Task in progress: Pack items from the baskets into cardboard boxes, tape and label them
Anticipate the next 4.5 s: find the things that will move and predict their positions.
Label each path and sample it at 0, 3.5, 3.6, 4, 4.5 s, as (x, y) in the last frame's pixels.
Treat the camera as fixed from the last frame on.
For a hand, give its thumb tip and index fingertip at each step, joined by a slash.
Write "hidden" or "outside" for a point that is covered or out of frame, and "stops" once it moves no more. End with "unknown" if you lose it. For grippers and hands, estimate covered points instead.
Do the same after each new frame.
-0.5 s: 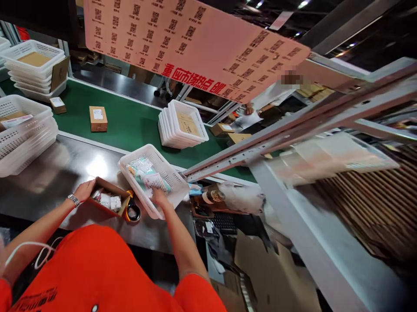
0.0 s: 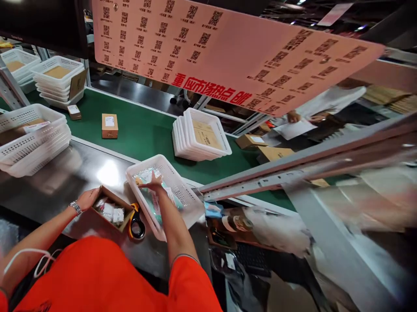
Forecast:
small clear-wrapped packets: (146, 177) hidden (112, 213) stops

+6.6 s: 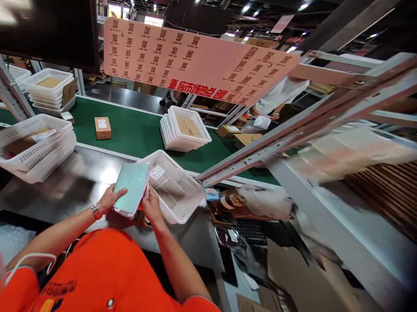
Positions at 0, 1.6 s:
left hand: (126, 187)/(124, 185) (115, 196)/(122, 192)

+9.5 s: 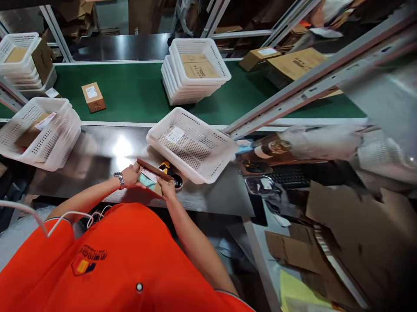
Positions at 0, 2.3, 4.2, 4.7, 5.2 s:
small cardboard box: (152, 179) (150, 182) (142, 181) stops
yellow tape dispenser: (173, 177) (173, 177) (149, 183) (155, 188) (162, 193)
left hand: (146, 185)/(140, 175) (141, 167)/(140, 167) (140, 165)/(137, 170) (135, 167)/(132, 170) (142, 169)/(135, 175)
right hand: (155, 176)/(158, 176) (173, 190)/(174, 184) (151, 183)/(150, 179) unknown

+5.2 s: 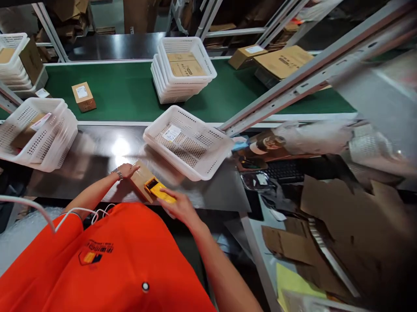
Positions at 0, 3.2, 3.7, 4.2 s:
small cardboard box: (143, 181) (134, 164) stops
yellow tape dispenser: (160, 192) (178, 187) stops
white shipping label: (171, 133) (148, 184) (154, 170) hidden
right hand: (165, 207)/(165, 199) (157, 178)/(156, 177) (157, 185)/(153, 182) (161, 193)/(158, 191)

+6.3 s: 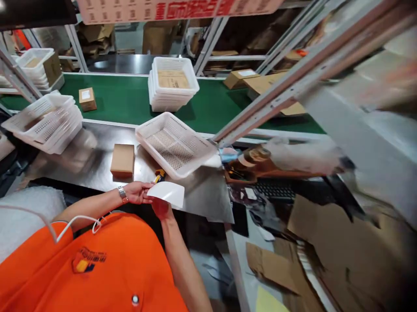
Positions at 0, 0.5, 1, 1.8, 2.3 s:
small cardboard box: (123, 161) (123, 161) (127, 161) (128, 161) (119, 143)
white shipping label: (167, 193) (136, 157) (126, 161) (127, 158) (118, 139)
left hand: (155, 186)/(154, 188) (117, 165)/(119, 173) (123, 169)/(126, 162) (130, 179)/(137, 169) (97, 174)/(102, 172)
right hand: (153, 192)/(151, 189) (125, 164)/(128, 166) (127, 166)/(128, 169) (133, 168)/(135, 171) (118, 145)/(122, 147)

